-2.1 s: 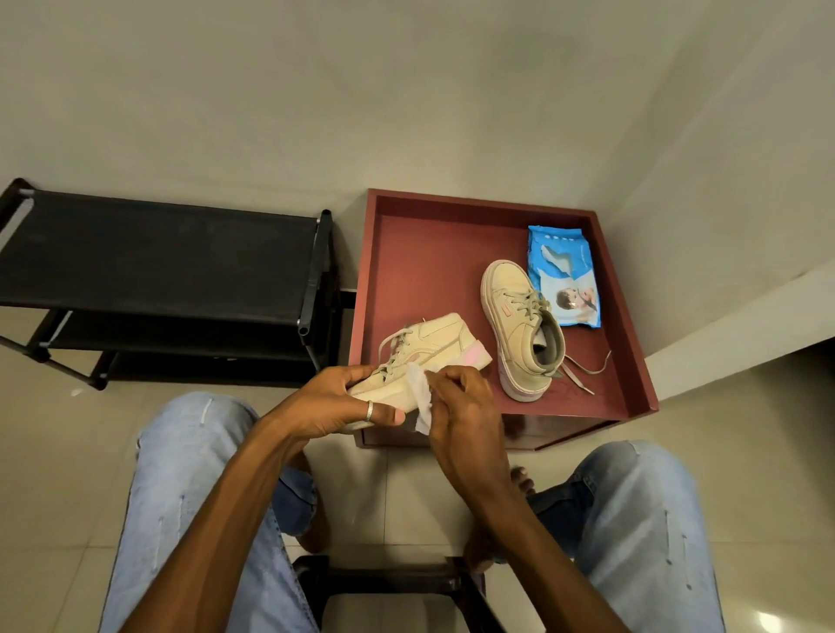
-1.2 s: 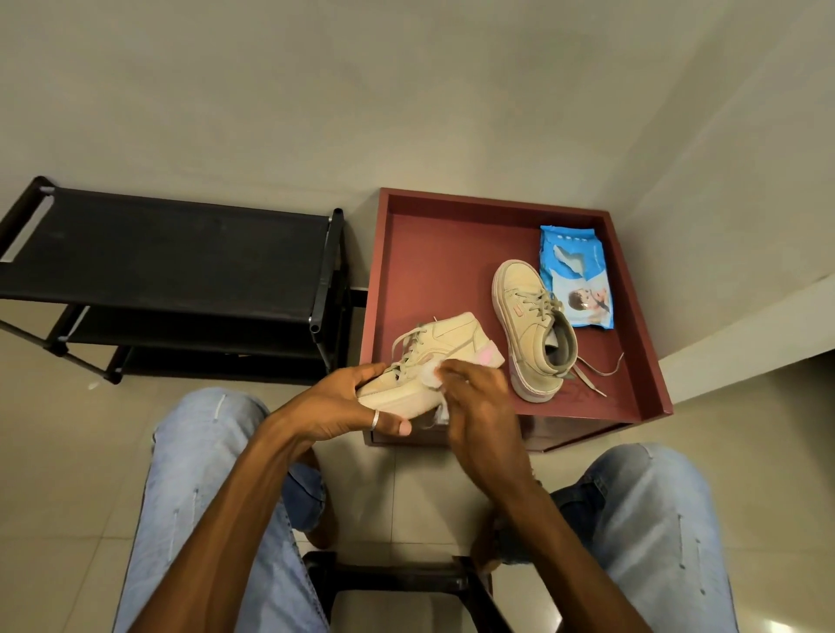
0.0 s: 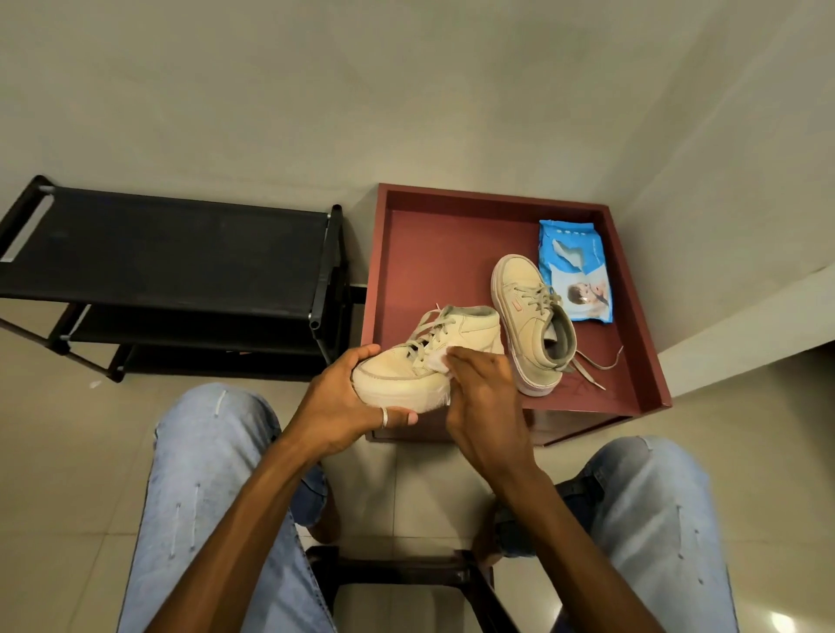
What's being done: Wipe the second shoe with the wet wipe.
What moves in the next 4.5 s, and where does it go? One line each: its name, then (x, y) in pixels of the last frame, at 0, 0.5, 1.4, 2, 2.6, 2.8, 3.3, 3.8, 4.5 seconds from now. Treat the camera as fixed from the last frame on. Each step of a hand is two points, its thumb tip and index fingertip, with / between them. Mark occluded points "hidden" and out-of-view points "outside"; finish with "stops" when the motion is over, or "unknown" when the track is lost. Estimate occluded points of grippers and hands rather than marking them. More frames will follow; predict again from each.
beige sneaker with pink heel: (428, 359) (439, 358) (439, 357) (435, 338) (436, 333) (437, 331) (441, 328) (433, 334) (428, 338)
white wet wipe: (437, 359) (415, 378) (388, 387) (423, 347) (411, 357) (383, 356) (412, 343) (450, 349) (462, 345)
beige shoelace: (424, 335) (439, 339) (441, 334) (427, 316) (420, 315) (420, 314) (422, 309) (416, 311) (409, 315)
left hand: (414, 425)/(383, 350) (419, 435)/(390, 344) (406, 416)/(388, 337) (407, 407)/(392, 330) (398, 385)/(395, 330) (393, 378)/(396, 329) (405, 381)/(403, 330) (408, 381)/(397, 330) (406, 383)/(386, 339)
right hand: (463, 387)/(450, 360) (429, 409)/(418, 378) (409, 411)/(399, 383) (443, 369)/(432, 342) (429, 381)/(420, 355) (394, 394)/(384, 365) (411, 384)/(403, 353) (467, 356)/(452, 322) (481, 364)/(460, 333)

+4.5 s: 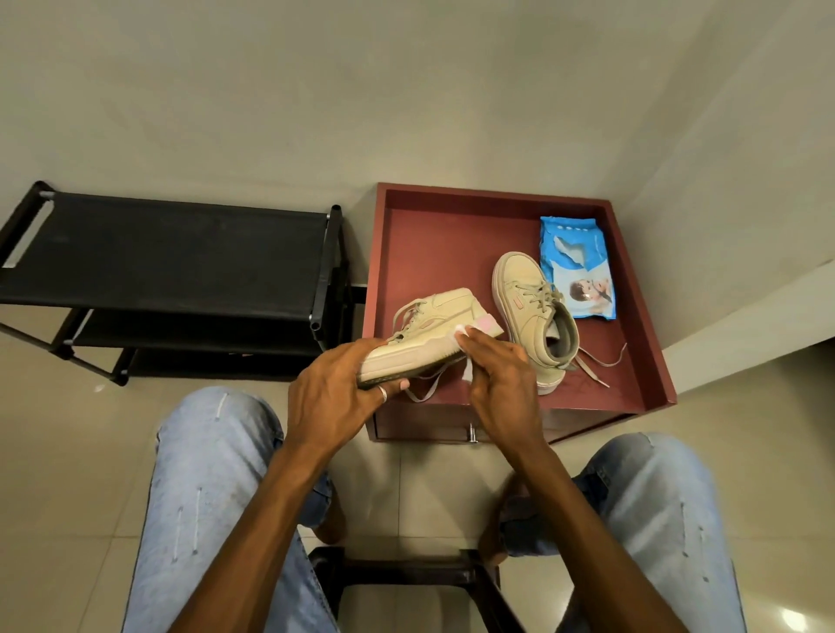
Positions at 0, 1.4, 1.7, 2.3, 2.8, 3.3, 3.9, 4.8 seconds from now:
beige sneaker with pink heel: (428, 338) (439, 340) (428, 353) (428, 355) (435, 343) (446, 333) (452, 336) (448, 343)
white wet wipe: (463, 345) (464, 352) (465, 359) (482, 353) (519, 333) (545, 321) (530, 322) (494, 294)
beige shoelace: (408, 315) (407, 324) (406, 328) (407, 332) (410, 311) (408, 309) (400, 340) (397, 335)
left hand: (406, 384)/(386, 339) (401, 416)/(408, 355) (386, 414)/(400, 352) (372, 418)/(400, 358) (379, 387)/(389, 346) (401, 411)/(370, 309) (448, 441)/(432, 329) (432, 425)/(422, 330)
right hand: (482, 363)/(461, 332) (481, 366)/(465, 342) (479, 366)/(466, 341) (500, 359)/(483, 336) (505, 334)/(513, 313) (502, 320)/(530, 290) (488, 325)/(510, 279) (513, 336)/(505, 288)

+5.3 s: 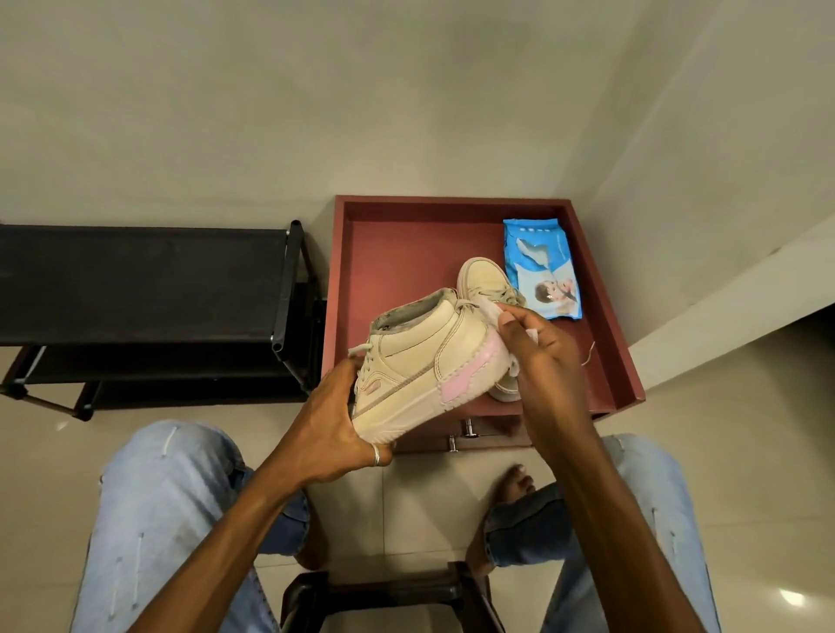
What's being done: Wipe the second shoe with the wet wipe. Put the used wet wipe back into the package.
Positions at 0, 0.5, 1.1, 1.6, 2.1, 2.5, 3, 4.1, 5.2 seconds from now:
beige sneaker with pink heel: (425, 363) (412, 354) (415, 347) (431, 383) (438, 409) (439, 357) (429, 265) (395, 341) (399, 339)
white wet wipe: (498, 317) (455, 335) (451, 342) (502, 337) (536, 411) (514, 381) (481, 352) (457, 355) (546, 239)
beige shoelace: (363, 355) (361, 346) (367, 339) (376, 364) (402, 364) (409, 298) (418, 216) (400, 315) (404, 308)
left hand: (398, 451)/(382, 358) (393, 440)/(380, 363) (390, 434)/(384, 361) (385, 455)/(384, 368) (395, 450)/(409, 355) (377, 362)/(412, 266) (382, 267)/(390, 213) (390, 363)/(382, 335) (406, 354)/(384, 313)
right hand: (504, 315)/(487, 304) (476, 378)/(452, 338) (463, 373)/(437, 339) (504, 338)/(478, 328) (484, 363)/(462, 379) (479, 333)/(461, 346) (458, 263)/(448, 274) (443, 354)/(451, 351) (551, 237)/(560, 229)

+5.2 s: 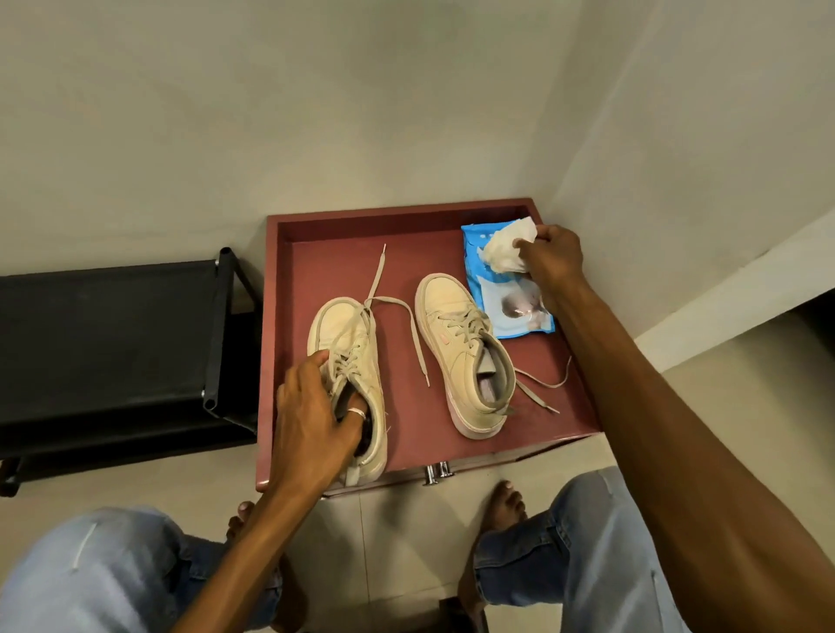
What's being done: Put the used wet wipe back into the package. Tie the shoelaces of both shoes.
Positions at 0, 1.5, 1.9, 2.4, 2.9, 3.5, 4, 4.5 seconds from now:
white wet wipe: (508, 247) (494, 271) (490, 271) stops
beige shoelace: (350, 350) (349, 353) (347, 360) (348, 355) (341, 354) (324, 360) (325, 356) (332, 333)
left hand: (358, 403)/(327, 357) (360, 401)/(331, 360) (327, 374)/(306, 354) (331, 347)/(328, 338) (321, 332)/(327, 323) (265, 298)/(255, 265) (305, 308)/(294, 262) (332, 321)/(343, 265)
right hand: (513, 245)/(521, 235) (511, 266)/(506, 238) (484, 273)/(478, 250) (375, 333)/(373, 342) (348, 332)/(362, 308) (386, 280)/(377, 258) (364, 303)/(353, 276) (334, 319)/(326, 295)

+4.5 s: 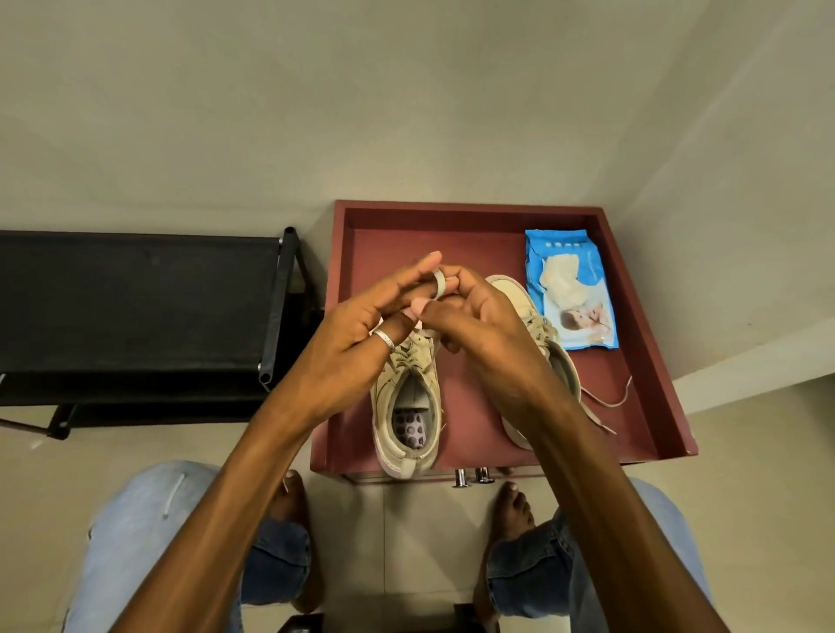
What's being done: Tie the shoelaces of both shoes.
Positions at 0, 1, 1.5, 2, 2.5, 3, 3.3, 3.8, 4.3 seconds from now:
beige shoelace: (417, 324) (416, 297) (403, 315) (402, 313) (410, 309) (420, 296) (415, 335) (405, 363) (405, 362)
left hand: (416, 311)/(434, 255) (410, 309)/(405, 262) (403, 314)/(398, 262) (391, 303)/(392, 274) (387, 297)/(396, 287) (391, 301)/(394, 290) (367, 340)/(375, 333) (286, 364)/(286, 373) (359, 365)/(362, 358)
right hand: (420, 309)/(413, 284) (444, 276)/(443, 271) (418, 327)/(402, 267) (419, 334)/(402, 295) (417, 330)/(406, 290) (492, 257)/(460, 281) (551, 287)/(520, 293) (574, 312)/(555, 324) (456, 373)/(472, 389)

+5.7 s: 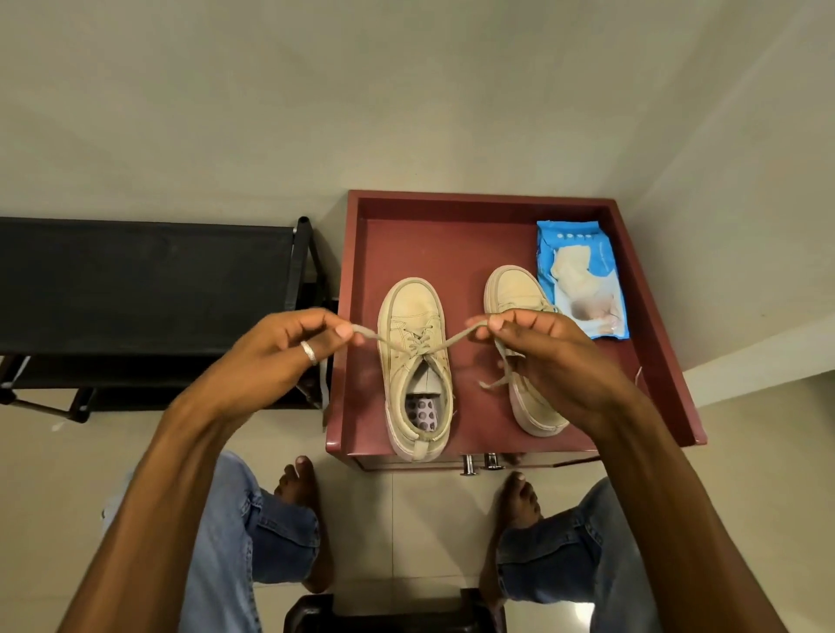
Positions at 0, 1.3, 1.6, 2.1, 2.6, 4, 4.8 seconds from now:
beige shoelace: (417, 350) (433, 321) (432, 325) (426, 323) (420, 332) (419, 350) (418, 350)
left hand: (348, 331)/(365, 342) (425, 330)/(418, 306) (425, 328)/(426, 314) (430, 342)/(422, 320) (422, 335)/(421, 318) (380, 339)/(374, 350) (386, 350)/(390, 341)
right hand: (491, 324)/(477, 340) (439, 332)/(439, 303) (437, 330)/(436, 320) (435, 321)/(423, 327) (428, 330)/(414, 341) (488, 353)/(490, 356) (460, 361)/(457, 344)

